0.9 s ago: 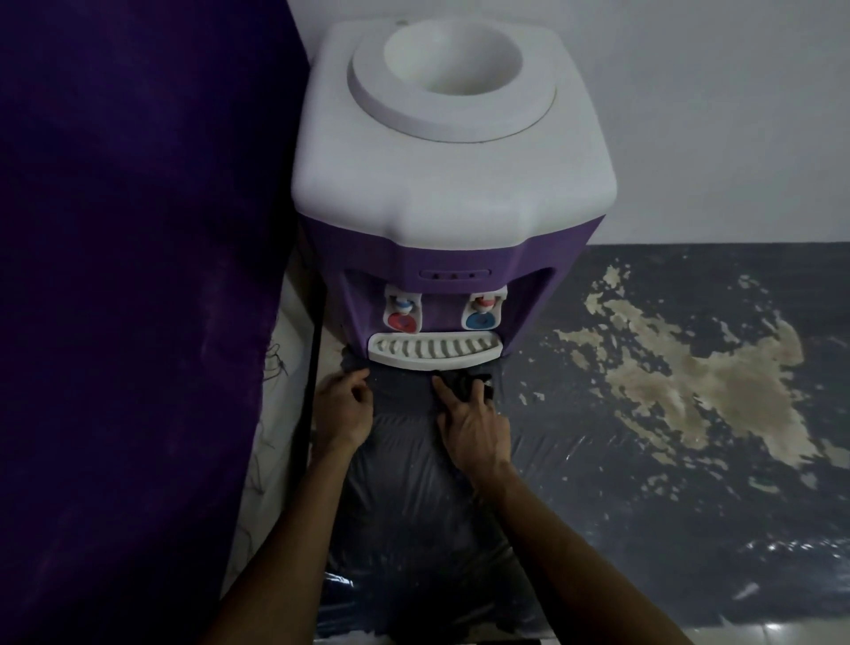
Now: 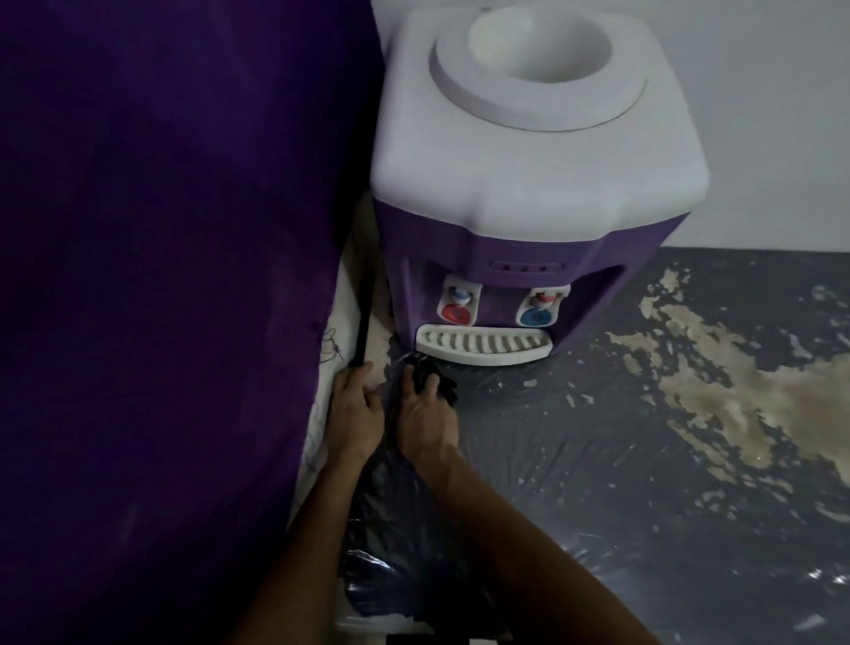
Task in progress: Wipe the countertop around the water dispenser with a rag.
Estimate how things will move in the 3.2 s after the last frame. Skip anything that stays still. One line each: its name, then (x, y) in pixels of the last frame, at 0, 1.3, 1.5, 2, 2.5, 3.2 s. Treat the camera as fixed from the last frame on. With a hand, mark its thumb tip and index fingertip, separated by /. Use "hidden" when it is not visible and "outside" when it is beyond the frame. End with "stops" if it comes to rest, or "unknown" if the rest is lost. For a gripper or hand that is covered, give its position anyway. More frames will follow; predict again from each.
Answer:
purple rag with black edging: (432, 379) (641, 386) (663, 381) (747, 377) (719, 335) (657, 315)
left hand: (368, 388)/(369, 362) (616, 362)/(623, 358) (642, 339)/(642, 350) (780, 345)/(754, 333) (699, 301)/(687, 308) (646, 343)/(629, 311)
right hand: (407, 409)/(415, 362) (671, 364)/(637, 373) (705, 357)/(684, 339) (742, 318)/(733, 300) (757, 292)/(745, 298) (679, 342)/(682, 308)

